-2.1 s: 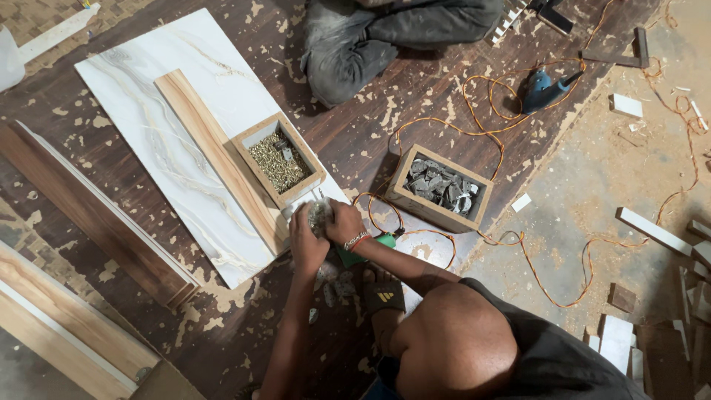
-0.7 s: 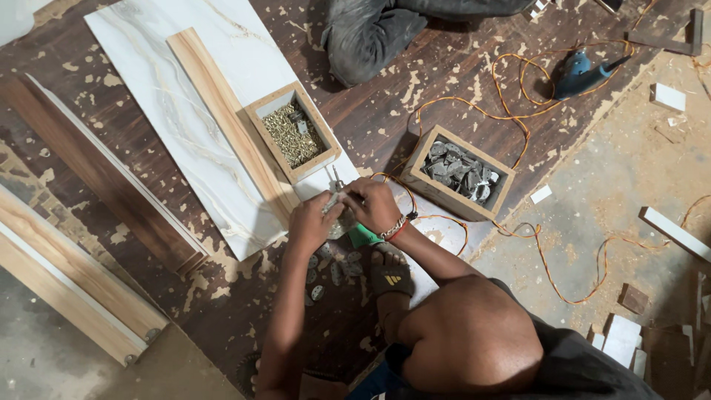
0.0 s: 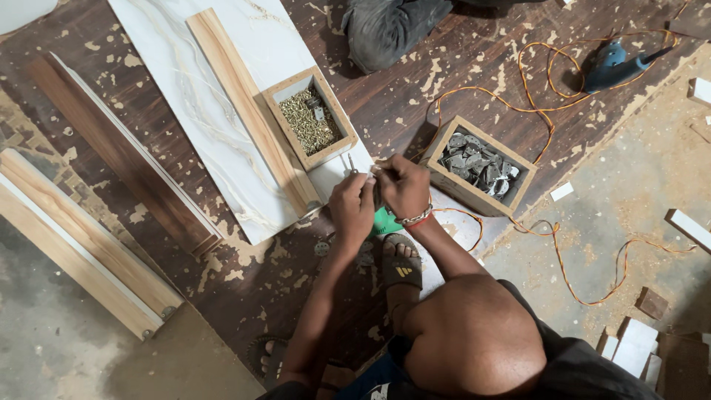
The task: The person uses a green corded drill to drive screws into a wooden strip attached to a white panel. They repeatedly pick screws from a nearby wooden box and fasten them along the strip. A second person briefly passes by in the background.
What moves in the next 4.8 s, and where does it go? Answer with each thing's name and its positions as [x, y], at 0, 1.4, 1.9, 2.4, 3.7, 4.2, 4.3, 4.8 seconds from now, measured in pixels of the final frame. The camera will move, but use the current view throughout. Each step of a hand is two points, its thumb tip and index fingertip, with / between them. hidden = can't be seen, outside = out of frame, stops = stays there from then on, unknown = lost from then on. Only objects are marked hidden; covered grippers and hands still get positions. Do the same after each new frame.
clear plastic bag of screws with a label: [375, 183] [420, 95] [430, 91] [430, 91] [430, 91] hidden hidden hidden
clear plastic bag of screws: hidden hidden hidden outside [339, 176] [346, 178] [350, 183] [363, 200]
left hand: [370, 179]/[369, 178] [335, 187]/[334, 181] [333, 198]/[331, 195] [335, 193]/[334, 189] [338, 176]/[332, 164] [354, 179]/[337, 167] [354, 184]/[344, 177] [355, 201]/[352, 195]
right hand: [380, 169]/[384, 169] [439, 65]/[457, 52] unknown

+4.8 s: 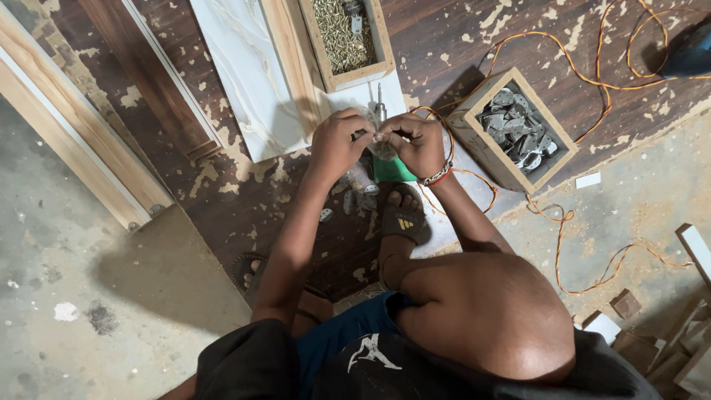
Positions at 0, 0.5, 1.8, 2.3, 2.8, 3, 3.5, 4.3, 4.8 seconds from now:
clear plastic bag of screws: [380, 138] [370, 135] [364, 125] [364, 122] [367, 127] [368, 121] [367, 123] [367, 144] [368, 142]
left hand: [371, 137]/[369, 130] [363, 126]/[364, 123] [361, 132]/[359, 129] [355, 127]/[352, 129] [367, 134]/[367, 135] [363, 131]/[360, 132] [365, 137]/[358, 134] [357, 140]/[352, 131] [360, 145]/[358, 136]
right hand: [381, 135]/[383, 131] [376, 136]/[378, 135] [374, 134]/[372, 138] [378, 134]/[378, 141] [369, 141]/[373, 138] [373, 137]/[376, 139] [377, 129]/[385, 131] [368, 145]/[365, 135] [369, 145]/[371, 131]

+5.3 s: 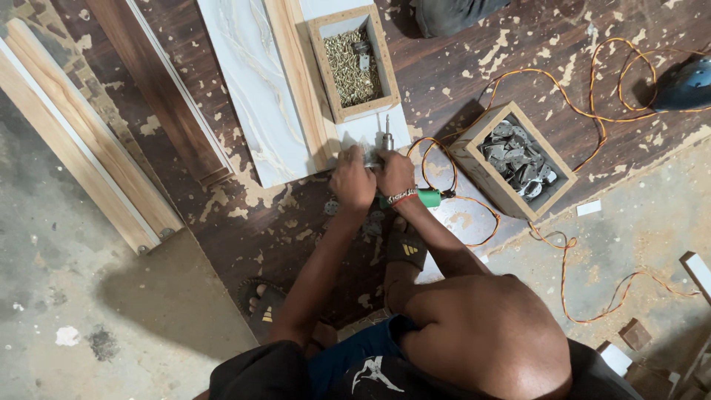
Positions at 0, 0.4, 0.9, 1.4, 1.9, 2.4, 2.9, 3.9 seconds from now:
clear plastic bag of screws: [373, 161] [376, 163] [376, 171] [374, 159] [376, 152] [376, 137] [385, 79] [364, 75]
left hand: [365, 170]/[357, 149] [362, 175]/[369, 151] [356, 171]/[375, 147] [356, 148]/[363, 138] [349, 130]/[355, 134] [345, 117]/[353, 117] [336, 65]/[342, 59] [349, 79]/[342, 70]
right hand: [376, 166]/[378, 152] [383, 173]/[380, 156] [398, 165]/[389, 154] [393, 151]/[388, 152] [406, 138]/[400, 143] [413, 119]/[408, 113] [398, 70]/[400, 59] [385, 68]/[383, 64]

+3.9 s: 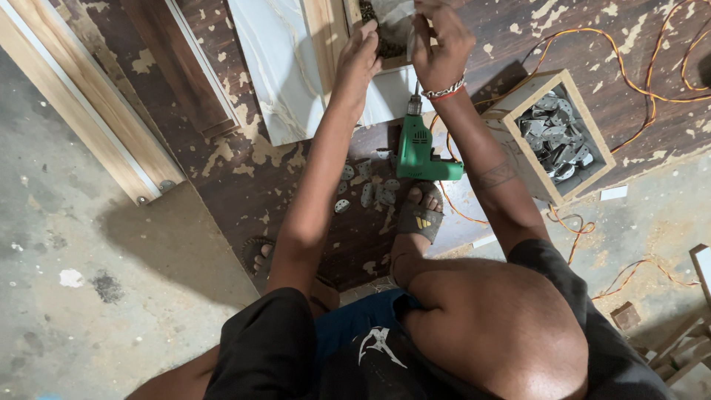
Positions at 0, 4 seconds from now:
clear plastic bag of screws: [396, 18] [469, 53]
left hand: [376, 20]/[367, 6] outside
right hand: [421, 10]/[420, 5] [479, 79]/[463, 61]

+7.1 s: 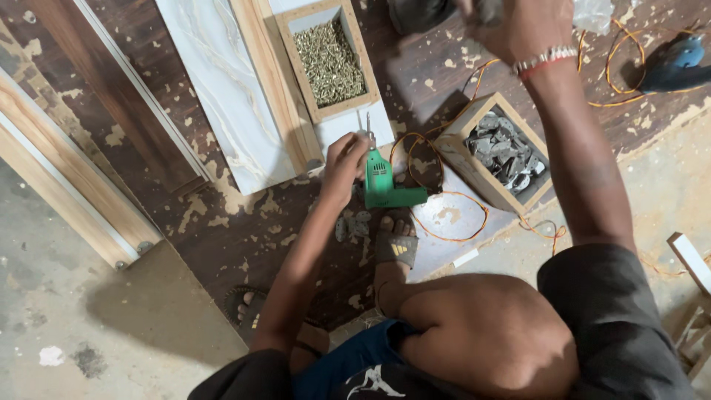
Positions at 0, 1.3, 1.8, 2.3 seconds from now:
clear plastic bag of screws with a label: [484, 13] [387, 89] [342, 50] [338, 37]
left hand: [366, 139]/[372, 149] [349, 90]/[355, 103] unknown
right hand: [466, 41]/[502, 25] [391, 98]/[376, 86] [337, 60]/[345, 56] [329, 28]/[353, 14]

